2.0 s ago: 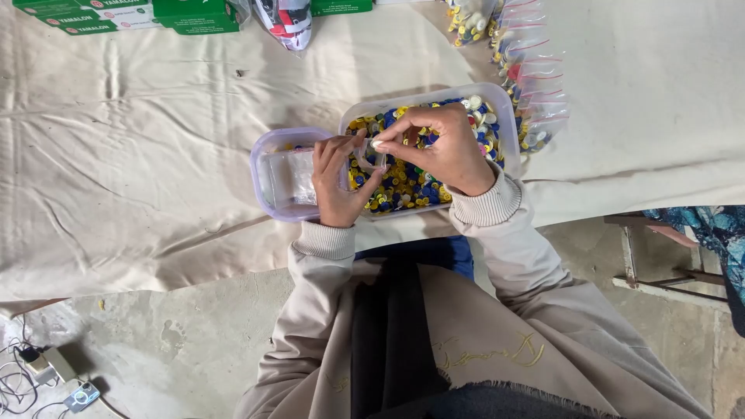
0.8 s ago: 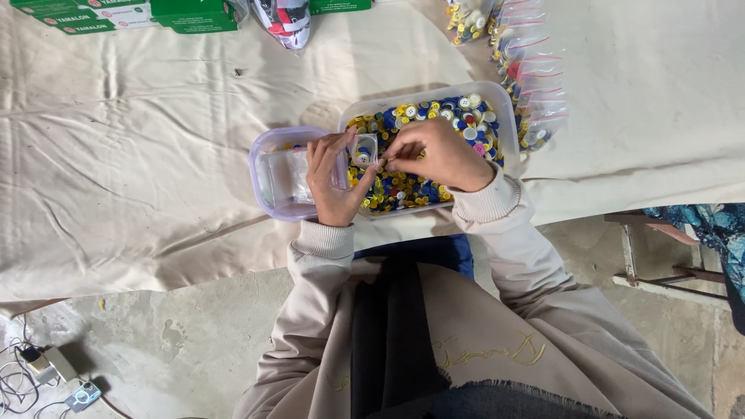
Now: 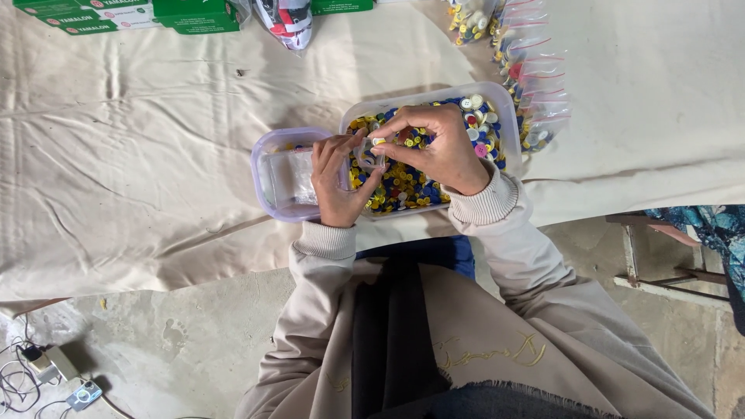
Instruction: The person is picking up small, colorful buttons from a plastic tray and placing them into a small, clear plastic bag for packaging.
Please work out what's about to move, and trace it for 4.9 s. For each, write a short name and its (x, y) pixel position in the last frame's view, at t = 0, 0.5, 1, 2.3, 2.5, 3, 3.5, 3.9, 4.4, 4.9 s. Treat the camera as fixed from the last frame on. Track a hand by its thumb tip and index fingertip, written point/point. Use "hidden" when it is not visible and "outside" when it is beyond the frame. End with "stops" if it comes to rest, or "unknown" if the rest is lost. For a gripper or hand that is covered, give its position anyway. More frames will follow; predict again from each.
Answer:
pinch of small buttons: hidden hidden hidden hidden hidden hidden hidden hidden (390, 167) (369, 144)
right hand: (375, 146)/(371, 136) (372, 142)/(368, 134) (379, 159)/(375, 154) (386, 149)/(378, 140) (382, 150)/(374, 142) (368, 141)/(367, 137) (387, 130)/(383, 121) (386, 195)/(384, 184) (395, 167)/(389, 164) (370, 144)/(364, 142)

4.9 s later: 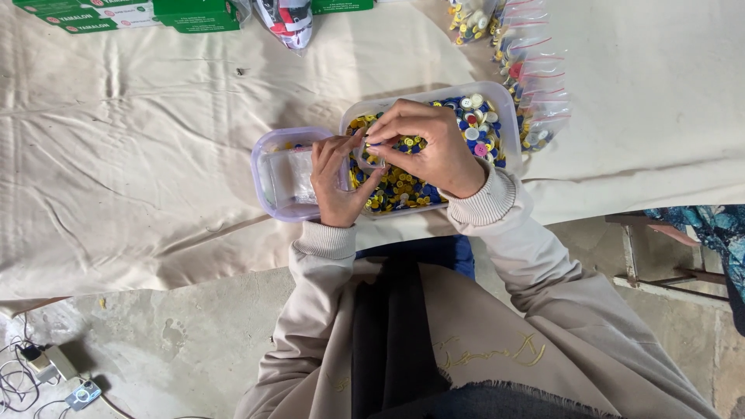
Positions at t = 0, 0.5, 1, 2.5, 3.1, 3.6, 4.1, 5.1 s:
small clear zip bag: (370, 155) (369, 156) (369, 154) (371, 156) (370, 157) (381, 145) (409, 121) (418, 127)
left hand: (383, 162)/(364, 133) (384, 162)/(362, 132) (384, 163)/(361, 131) (387, 163)/(363, 133) (386, 164)/(363, 134) (400, 155)/(374, 121) (428, 144)/(422, 125) (440, 123)/(439, 113)
right hand: (369, 143)/(364, 141) (365, 146)/(360, 142) (376, 139)/(370, 116) (373, 149)/(371, 140) (369, 145)/(365, 133) (395, 145)/(397, 145) (426, 113)/(430, 108) (427, 115)/(420, 85)

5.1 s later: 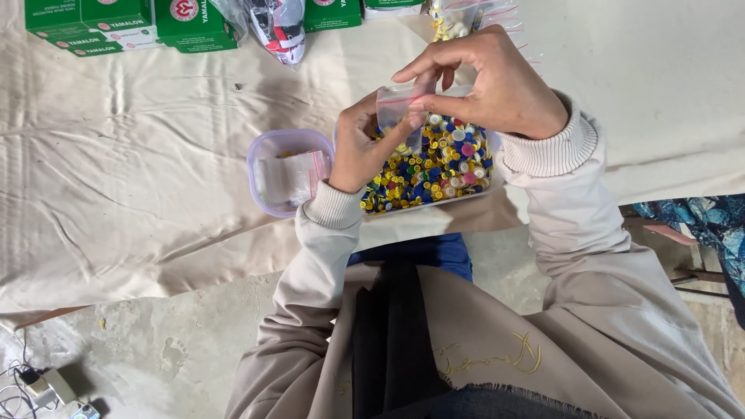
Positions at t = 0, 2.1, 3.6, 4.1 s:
small clear zip bag: (399, 116) (455, 39) stops
small clear zip bag: hidden (307, 172) (379, 153) (379, 166)
left hand: (420, 115)/(420, 106) (302, 169)/(297, 163) (375, 167)/(378, 174) (381, 174)/(376, 182)
right hand: (407, 106)/(399, 79) (438, 46)/(440, 35) (391, 165)/(395, 168) (381, 166)/(378, 168)

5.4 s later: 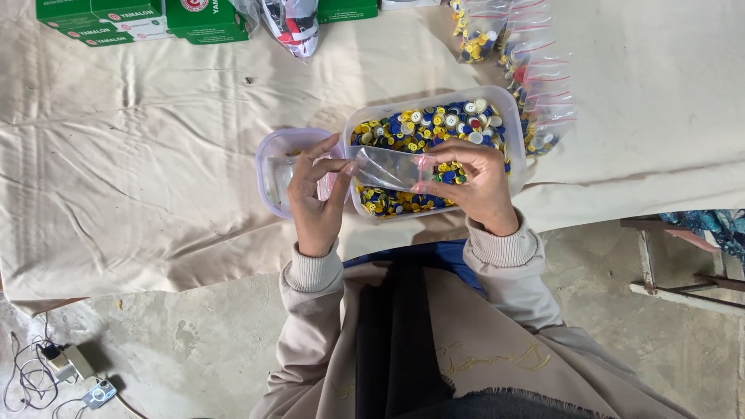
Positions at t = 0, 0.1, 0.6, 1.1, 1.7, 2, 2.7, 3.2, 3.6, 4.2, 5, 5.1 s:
small clear zip bag: (388, 169) (389, 166) (403, 167) (398, 166) (369, 143) (374, 143) (383, 147) (385, 149) (386, 150) (385, 150) (364, 139) (363, 139)
pinch of yellow buttons: hidden hidden hidden hidden hidden hidden (411, 152) (389, 139) (393, 139) (394, 138) hidden hidden
left hand: (347, 163)/(340, 140) (335, 164)/(337, 139) (407, 170)/(408, 148) (400, 166)/(403, 150) (389, 153)/(358, 119) (397, 157)/(368, 122) (400, 161)/(372, 122) (398, 160)/(378, 129) (395, 160)/(379, 130) (395, 158)/(379, 128) (382, 148)/(346, 116) (383, 149)/(347, 116)
right hand: (410, 186)/(419, 165) (412, 183)/(420, 161) (411, 172)/(415, 156) (401, 173)/(411, 157) (387, 193)/(389, 183) (379, 204)/(382, 195) (411, 157)/(410, 144) (392, 144)/(394, 129) (393, 143)/(392, 132) (392, 140)/(389, 132) (373, 200)/(378, 196) (375, 200)/(379, 199)

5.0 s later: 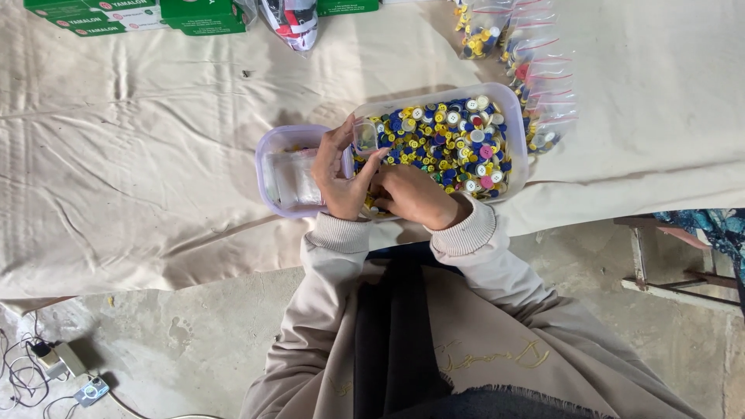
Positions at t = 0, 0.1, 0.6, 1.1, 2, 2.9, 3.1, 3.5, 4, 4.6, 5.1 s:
small clear zip bag: (365, 137) (364, 138) (376, 142) (368, 137) (390, 150) (389, 153) (389, 153) (382, 148) (362, 139) (361, 143) (388, 156)
pinch of small buttons: hidden hidden hidden hidden (420, 164) (394, 139) (395, 141) hidden hidden hidden hidden
pale button: hidden hidden hidden hidden hidden hidden hidden hidden hidden (387, 181) (401, 148)
left hand: (383, 147)/(348, 114) (384, 148)/(348, 115) (396, 156)/(367, 119) (386, 150)/(355, 113) (406, 163)/(384, 125) (405, 163)/(386, 128) (405, 163)/(387, 128) (397, 159)/(374, 124) (381, 153)/(350, 116) (380, 157)/(350, 121) (402, 167)/(385, 133)
right hand: (373, 199)/(378, 195) (375, 199)/(379, 198) (403, 156)/(400, 141) (392, 163)/(392, 159) (421, 167)/(420, 160) (395, 139)/(390, 134) (396, 139)/(392, 136) (405, 135)/(397, 127) (369, 208)/(377, 203) (393, 182)/(391, 180) (404, 155)/(398, 143)

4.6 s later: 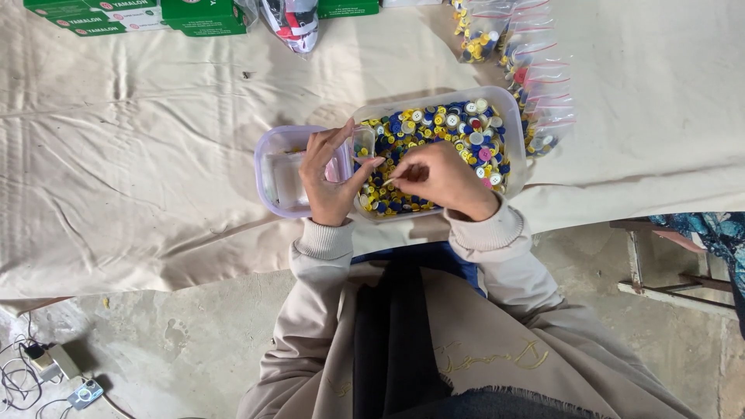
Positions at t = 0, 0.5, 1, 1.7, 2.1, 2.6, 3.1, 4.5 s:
small clear zip bag: (363, 143) (390, 157) (391, 157) (357, 142) (364, 145) (388, 154) (390, 158) (371, 150)
pale button: (389, 182) (403, 149) hidden hidden hidden hidden hidden hidden
pinch of white buttons: hidden hidden hidden hidden hidden (410, 145) (388, 160) (368, 152)
left hand: (382, 157)/(353, 121) (403, 168)/(387, 134) (401, 167)/(387, 133) (376, 157)/(346, 116) (384, 161)/(354, 120) (404, 167)/(383, 129) (403, 167)/(384, 131) (393, 162)/(365, 123)
right hand: (395, 182)/(393, 180) (406, 155)/(400, 143) (399, 146)/(393, 130) (361, 202)/(368, 187) (383, 185)/(387, 183) (407, 149)/(403, 138) (392, 148)/(388, 141) (389, 183)/(389, 183)

